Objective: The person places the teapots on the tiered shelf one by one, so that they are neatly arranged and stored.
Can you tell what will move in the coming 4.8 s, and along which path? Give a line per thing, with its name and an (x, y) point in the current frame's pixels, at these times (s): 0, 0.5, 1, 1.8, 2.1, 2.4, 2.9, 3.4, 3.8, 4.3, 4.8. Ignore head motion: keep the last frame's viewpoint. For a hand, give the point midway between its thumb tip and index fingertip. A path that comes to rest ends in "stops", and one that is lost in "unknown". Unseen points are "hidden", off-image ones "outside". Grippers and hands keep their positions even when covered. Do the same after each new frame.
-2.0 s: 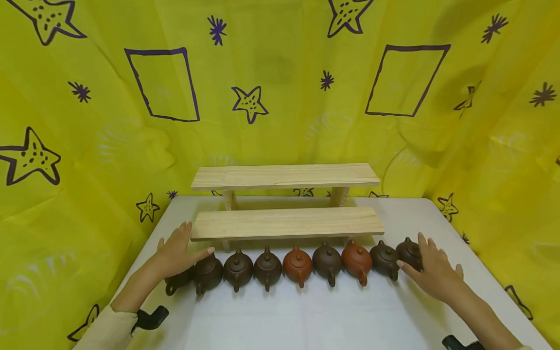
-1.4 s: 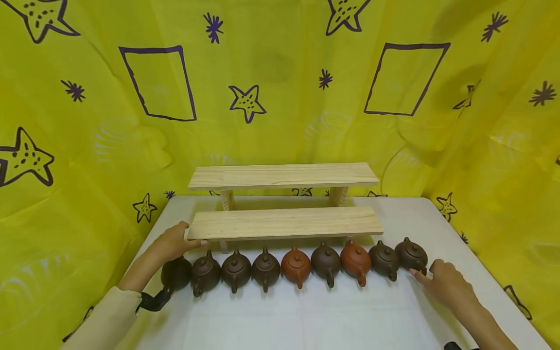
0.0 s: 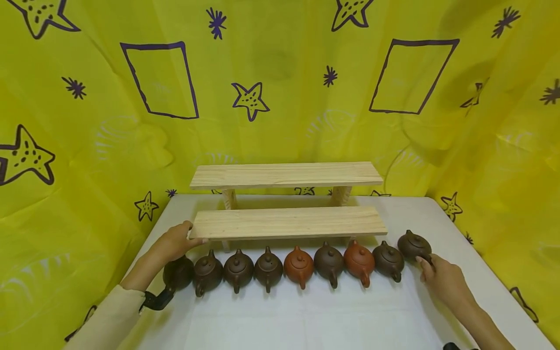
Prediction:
dark brown clay teapot: (414, 247) (409, 193) (379, 168) (363, 166) stops
dark brown clay teapot: (388, 260) (388, 260) (388, 260) (388, 260) (388, 260) (388, 260) (388, 260) (388, 259) (389, 260) (402, 248) (393, 220)
right hand: (427, 265) (420, 212) (388, 183) (372, 180) (376, 191) (389, 224) (400, 278) (397, 281) (400, 280) (415, 270) (407, 243)

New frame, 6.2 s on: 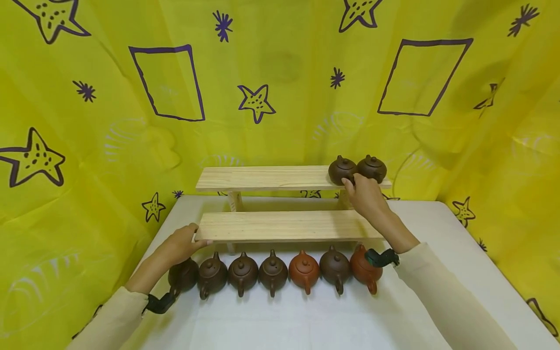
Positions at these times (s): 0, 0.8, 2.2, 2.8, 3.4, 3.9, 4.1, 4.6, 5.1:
red clay teapot: (364, 266) (364, 266) (366, 266) (366, 266) (370, 266) (372, 245) (360, 234) (327, 189) (315, 172)
right hand: (352, 184) (350, 184) (380, 292) (378, 289) (384, 290) (386, 272) (374, 260) (339, 210) (325, 188)

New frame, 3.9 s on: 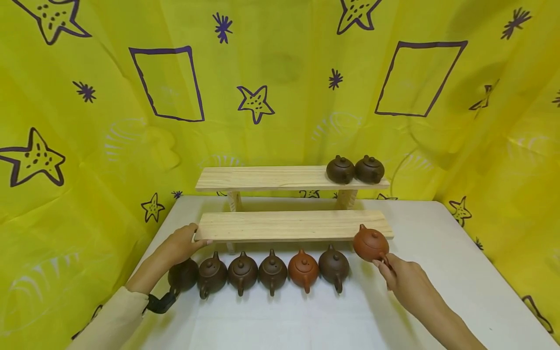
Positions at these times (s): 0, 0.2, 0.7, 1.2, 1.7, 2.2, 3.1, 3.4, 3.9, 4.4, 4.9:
red clay teapot: (370, 244) (358, 233) (326, 188) (314, 171) stops
right hand: (384, 271) (373, 258) (338, 209) (324, 188) (321, 184) (320, 187) (349, 298) (345, 295) (346, 292) (348, 294) (347, 287)

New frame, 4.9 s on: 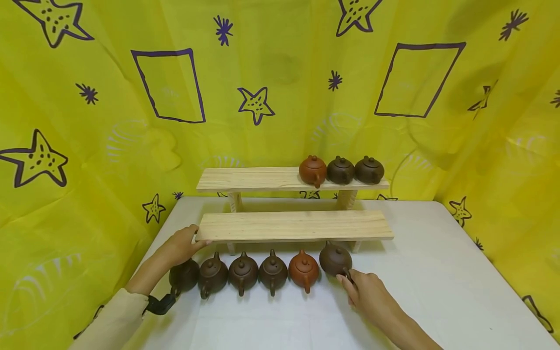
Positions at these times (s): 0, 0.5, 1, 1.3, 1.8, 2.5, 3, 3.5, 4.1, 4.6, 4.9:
dark brown clay teapot: (335, 260) (319, 227) (292, 191) (286, 177) (284, 172) stops
right hand: (348, 287) (332, 254) (302, 214) (295, 196) (291, 187) (292, 220) (308, 281) (311, 293) (315, 291) (315, 289) (313, 284)

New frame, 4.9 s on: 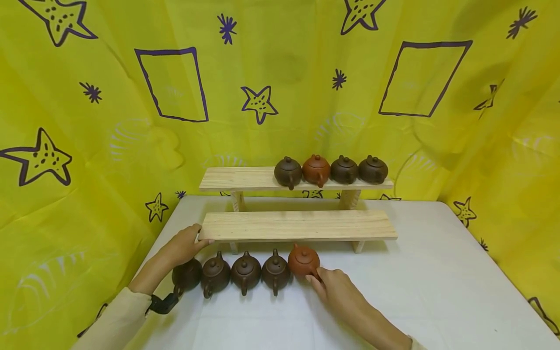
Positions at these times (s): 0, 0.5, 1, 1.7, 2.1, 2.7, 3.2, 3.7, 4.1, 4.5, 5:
red clay teapot: (304, 262) (292, 232) (266, 187) (259, 172) stops
dark brown clay teapot: (276, 271) (276, 271) (276, 271) (276, 271) (276, 271) (276, 271) (276, 271) (278, 270) (278, 271) (281, 273) (308, 259)
right hand: (317, 284) (305, 256) (276, 209) (263, 187) (263, 186) (269, 216) (279, 287) (293, 291) (292, 291) (296, 294) (323, 281)

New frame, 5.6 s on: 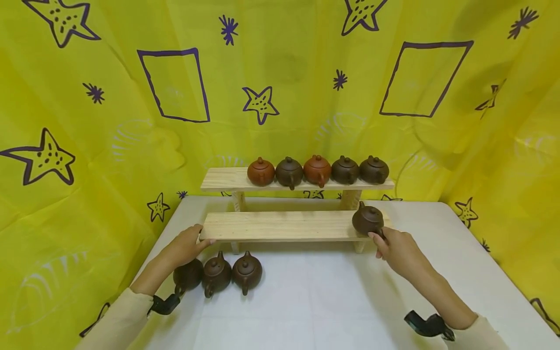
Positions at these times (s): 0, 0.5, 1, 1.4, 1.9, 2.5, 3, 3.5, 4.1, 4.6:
dark brown clay teapot: (367, 220) (379, 219) stops
dark brown clay teapot: (247, 271) (247, 271) (247, 271) (247, 271) (247, 271) (247, 270) (250, 271) (249, 271) (258, 263) (304, 223)
right hand: (379, 243) (389, 239) (388, 239) (372, 269) (293, 303) (262, 299) (268, 286) (265, 286) (277, 279) (321, 243)

